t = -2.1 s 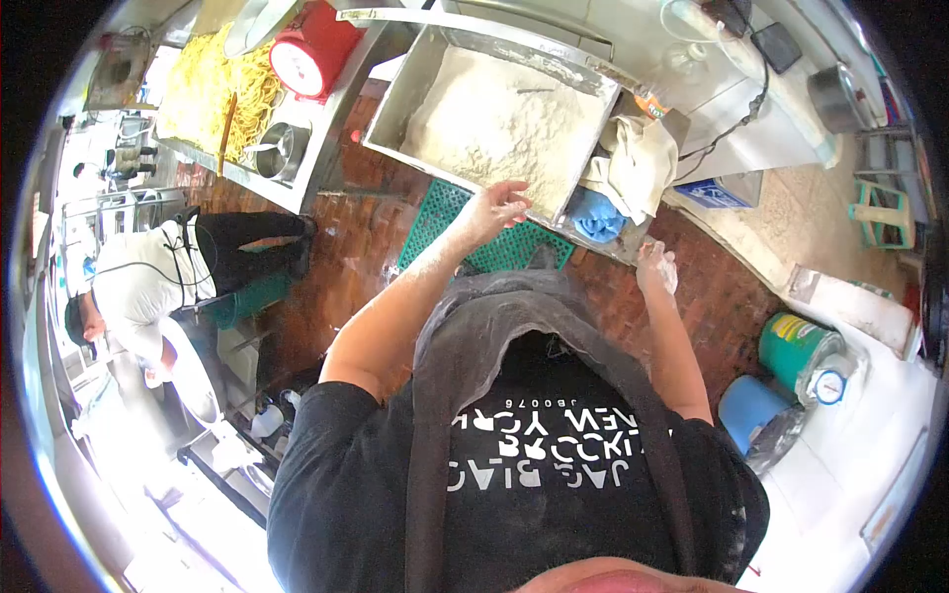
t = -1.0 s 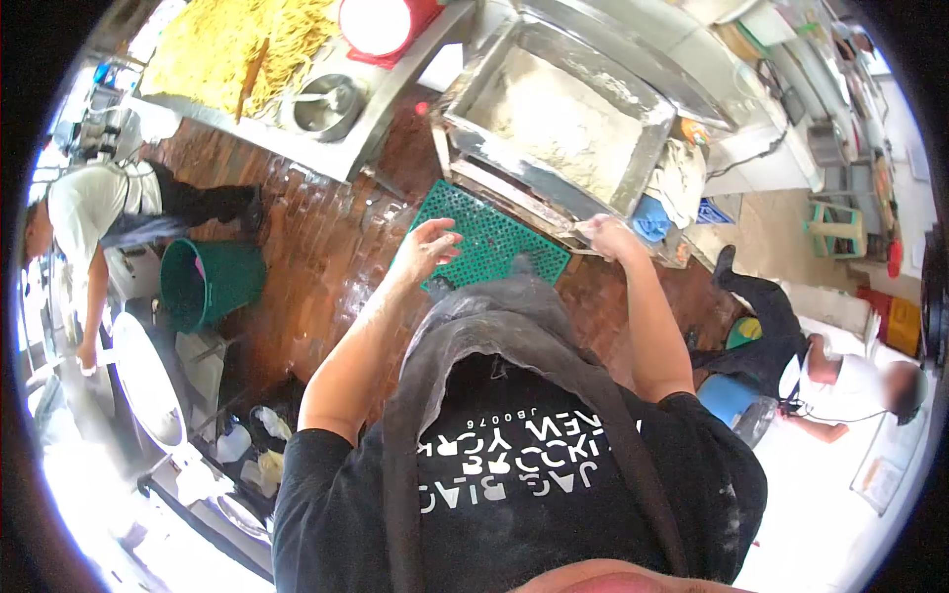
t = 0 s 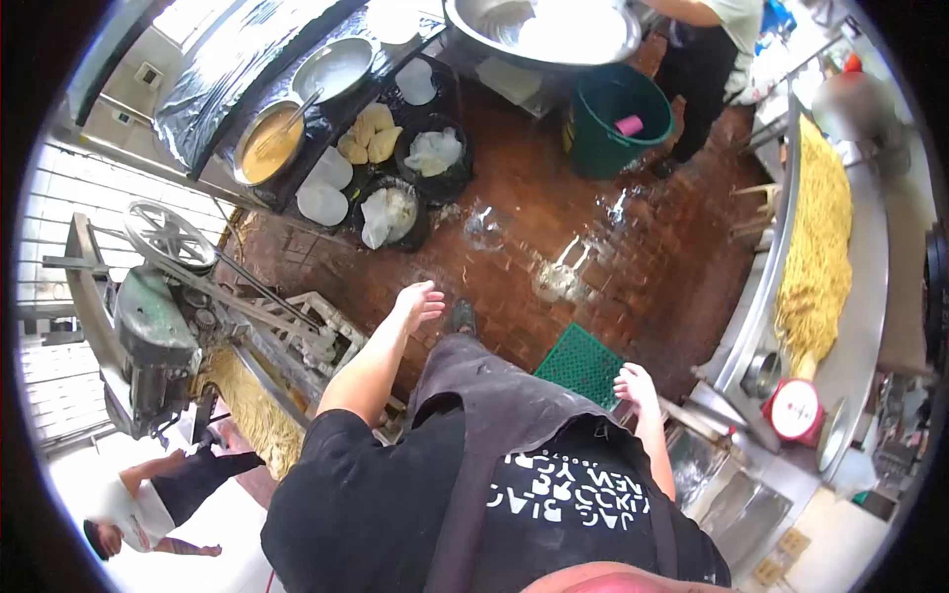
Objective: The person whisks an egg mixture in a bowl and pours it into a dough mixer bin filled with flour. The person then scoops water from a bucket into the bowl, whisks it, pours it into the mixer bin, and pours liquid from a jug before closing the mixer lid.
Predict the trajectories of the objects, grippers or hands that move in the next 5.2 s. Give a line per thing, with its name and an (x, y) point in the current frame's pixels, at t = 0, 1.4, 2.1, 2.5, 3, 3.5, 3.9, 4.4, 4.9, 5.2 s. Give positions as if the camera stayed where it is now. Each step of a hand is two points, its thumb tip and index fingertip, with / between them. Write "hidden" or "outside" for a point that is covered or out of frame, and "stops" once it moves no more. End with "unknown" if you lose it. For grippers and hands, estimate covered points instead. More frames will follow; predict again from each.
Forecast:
steel mixing bowl (egg mixture bowl): (271, 144) (271, 144) (271, 144) (271, 144) (278, 143) (360, 165) (595, 285) (720, 480) (722, 522) (720, 522)
steel wire whisk: (292, 119) hidden (301, 106) (302, 108) (308, 124) (404, 172) (620, 365) (703, 518) (705, 541) (708, 541)
left hand: (431, 281)/(434, 284) (317, 97)/(325, 95) (348, 116)/(359, 116) (292, 152)/(301, 150) (286, 177)/(286, 176) (335, 224)/(340, 217) (518, 293)/(526, 290) (695, 451)/(698, 446) (711, 494)/(711, 490) (708, 500)/(711, 491)
right hand: (623, 370)/(624, 364) (297, 90)/(291, 86) (323, 99)/(319, 96) (328, 103)/(325, 97) (335, 123)/(339, 120) (441, 197)/(450, 192) (612, 419)/(623, 417) (685, 544)/(679, 547) (696, 560)/(690, 558) (694, 570)/(692, 563)

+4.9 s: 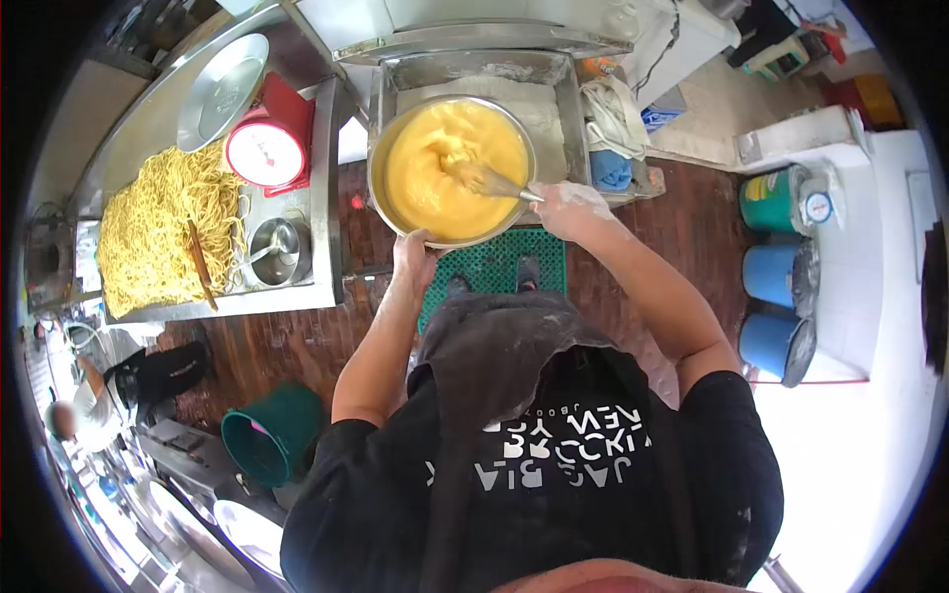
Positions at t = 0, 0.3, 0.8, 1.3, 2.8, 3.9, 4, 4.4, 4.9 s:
steel mixing bowl (egg mixture bowl): (452, 170) (463, 158) (468, 152) (456, 158) (455, 154) (470, 143) (475, 143) (488, 138) (476, 129)
steel wire whisk: (497, 182) (498, 172) (509, 159) (485, 168) (496, 173) (579, 147) (582, 147) (596, 149) (601, 155)
left hand: (431, 233)/(429, 215) (441, 224)/(431, 207) (446, 217)/(437, 206) (441, 224)/(429, 203) (432, 220)/(426, 201) (441, 215)/(417, 199) (446, 213)/(421, 197) (455, 207)/(427, 191) (443, 198)/(405, 180)
right hand: (535, 200)/(538, 197) (554, 173)/(547, 169) (554, 166)/(545, 165) (528, 165)/(521, 164) (549, 184)/(557, 178) (617, 184)/(620, 183) (620, 186)/(624, 185) (630, 189)/(632, 186) (633, 193)/(634, 190)

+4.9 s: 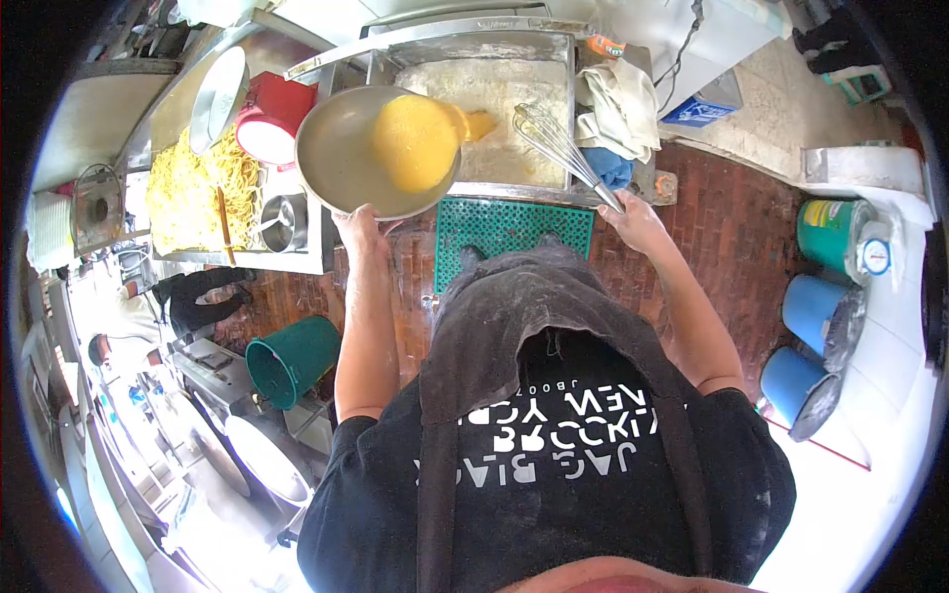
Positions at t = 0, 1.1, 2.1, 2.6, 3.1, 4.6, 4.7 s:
steel mixing bowl (egg mixture bowl): (380, 153) (385, 121) (302, 268) (294, 417) (308, 411) (296, 404) (296, 404)
steel wire whisk: (571, 159) (528, 134) (375, 257) (307, 415) (316, 421) (301, 404) (300, 403)
pink plastic cup: (280, 357) (280, 357) (280, 357) (280, 357) (280, 357) (263, 402) (264, 402)
left hand: (375, 208)/(349, 187) (370, 168)/(332, 154) (328, 318)/(314, 304) (320, 434)/(317, 430) (321, 426)/(319, 424) (305, 409)/(307, 411) (305, 408)/(307, 410)
right hand: (601, 208)/(611, 203) (575, 189)/(579, 163) (398, 278)/(393, 248) (287, 428)/(284, 421) (271, 378)/(273, 378) (260, 396)/(259, 397) (262, 398)/(261, 397)

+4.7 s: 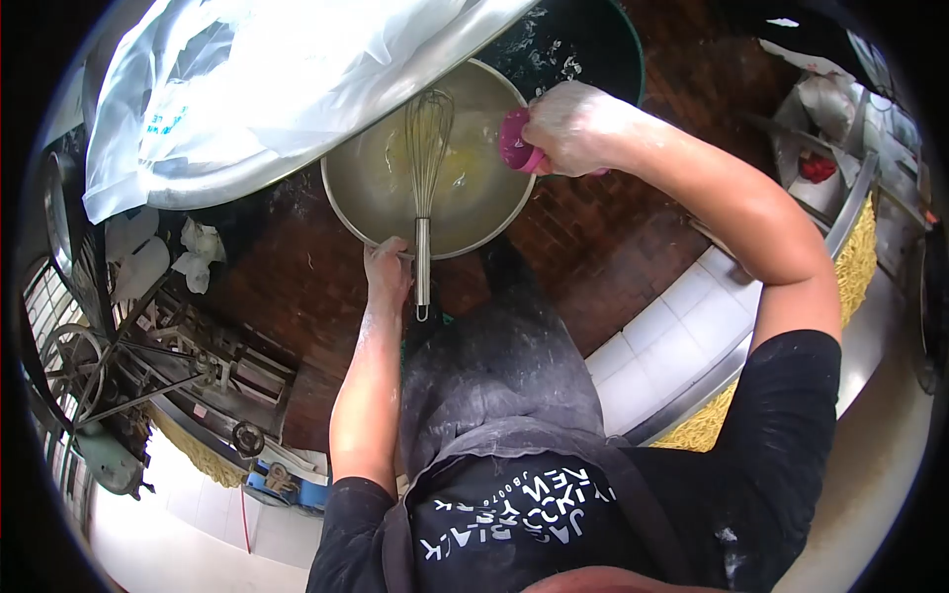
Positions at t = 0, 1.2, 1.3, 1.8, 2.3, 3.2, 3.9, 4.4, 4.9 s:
steel mixing bowl (egg mixture bowl): (429, 159) (421, 164) (420, 164) (428, 159) (427, 158) (397, 219) (332, 311) (223, 420) (151, 409)
steel wire whisk: (424, 202) (414, 207) (414, 207) (423, 203) (426, 202) (394, 263) (362, 369) (257, 439) (182, 430)
pink plastic cup: (526, 141) (510, 98) (515, 100) (566, 110) (553, 195) (559, 95) (432, 242) outside hidden
left hand: (404, 242)/(393, 222) (395, 247)/(388, 233) (396, 250)/(389, 236) (403, 242)/(394, 219) (406, 239)/(398, 223) (379, 304)/(371, 281) (358, 390)/(352, 384) (263, 451)/(255, 446) (197, 450)/(187, 439)
right hand: (545, 166)/(550, 141) (524, 109)/(524, 109) (529, 115)/(533, 113) (589, 144)/(595, 123) (502, 187)/(529, 155) (534, 110)/(536, 109) (496, 238)/(492, 208) (220, 507)/(208, 493) unknown

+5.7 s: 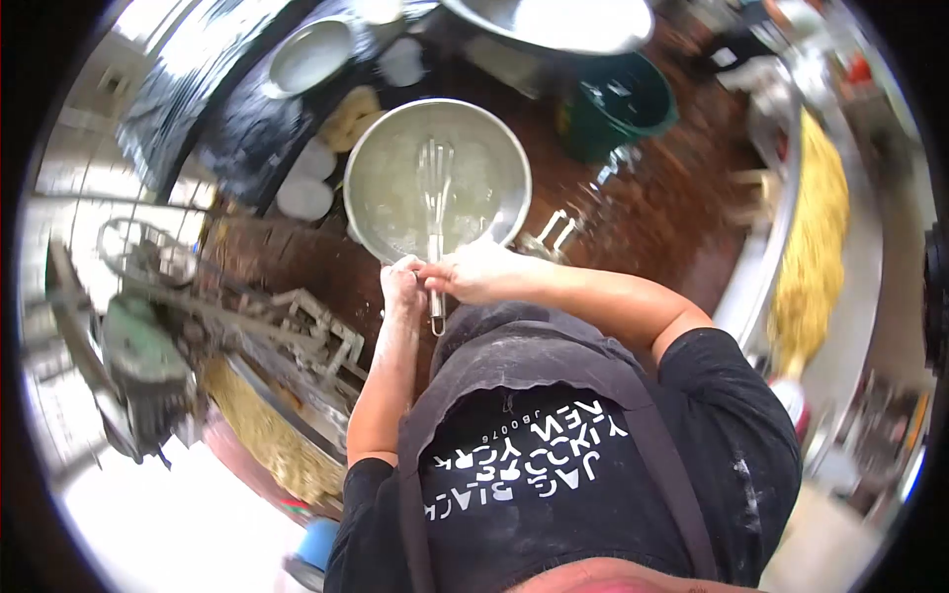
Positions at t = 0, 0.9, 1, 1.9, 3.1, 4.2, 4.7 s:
steel mixing bowl (egg mixture bowl): (437, 184) (714, 436) (717, 466) (718, 513) (723, 547) (345, 72) (202, 42)
steel wire whisk: (436, 234) (729, 504) (711, 516) (696, 535) (656, 548) (549, 172) (530, 74)
left hand: (417, 263)/(419, 265) (687, 453)/(693, 440) (696, 476)/(703, 463) (711, 513)/(716, 501) (723, 526)/(737, 533) (340, 147)/(343, 129) (209, 49)/(221, 67)
right hand: (433, 287)/(430, 274) (719, 523)/(723, 509) (703, 538)/(708, 524) (685, 547)/(694, 536) (626, 559)/(630, 560) (583, 271)/(589, 244) (567, 127)/(561, 125)

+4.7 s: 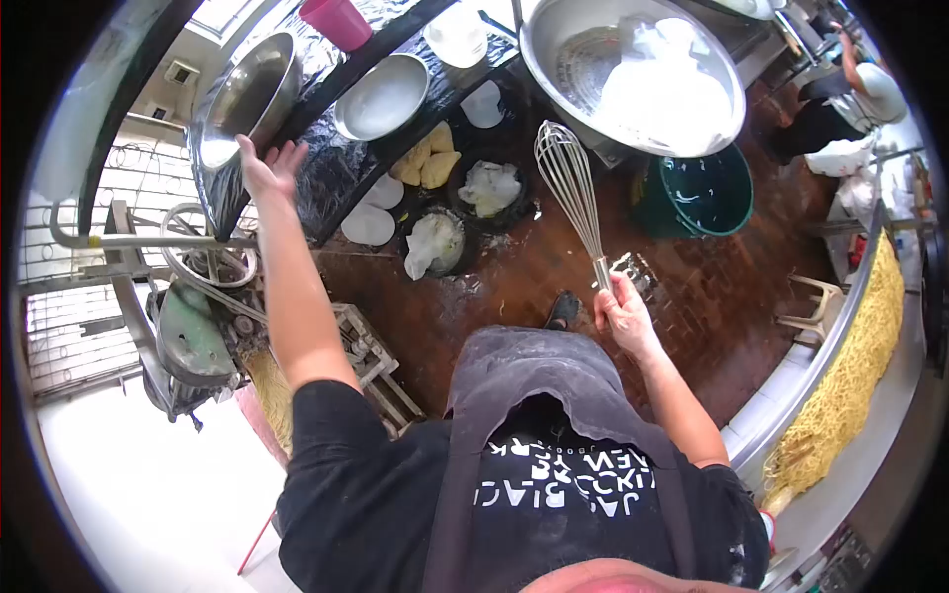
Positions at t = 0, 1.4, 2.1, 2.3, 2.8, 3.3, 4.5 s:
steel wire whisk: (581, 215) (588, 386) outside outside outside outside outside
steel bowl of clear liquid: (383, 96) (457, 157) (629, 545) (627, 575) outside stops
left hand: (247, 139)/(267, 145) (410, 198)/(415, 194) (599, 524)/(611, 513) (615, 549)/(624, 545) (633, 579)/(643, 575) (630, 586)/(641, 578) (625, 586)/(638, 577)
right hand: (600, 292)/(597, 282) (551, 428)/(555, 435) outside outside outside outside outside

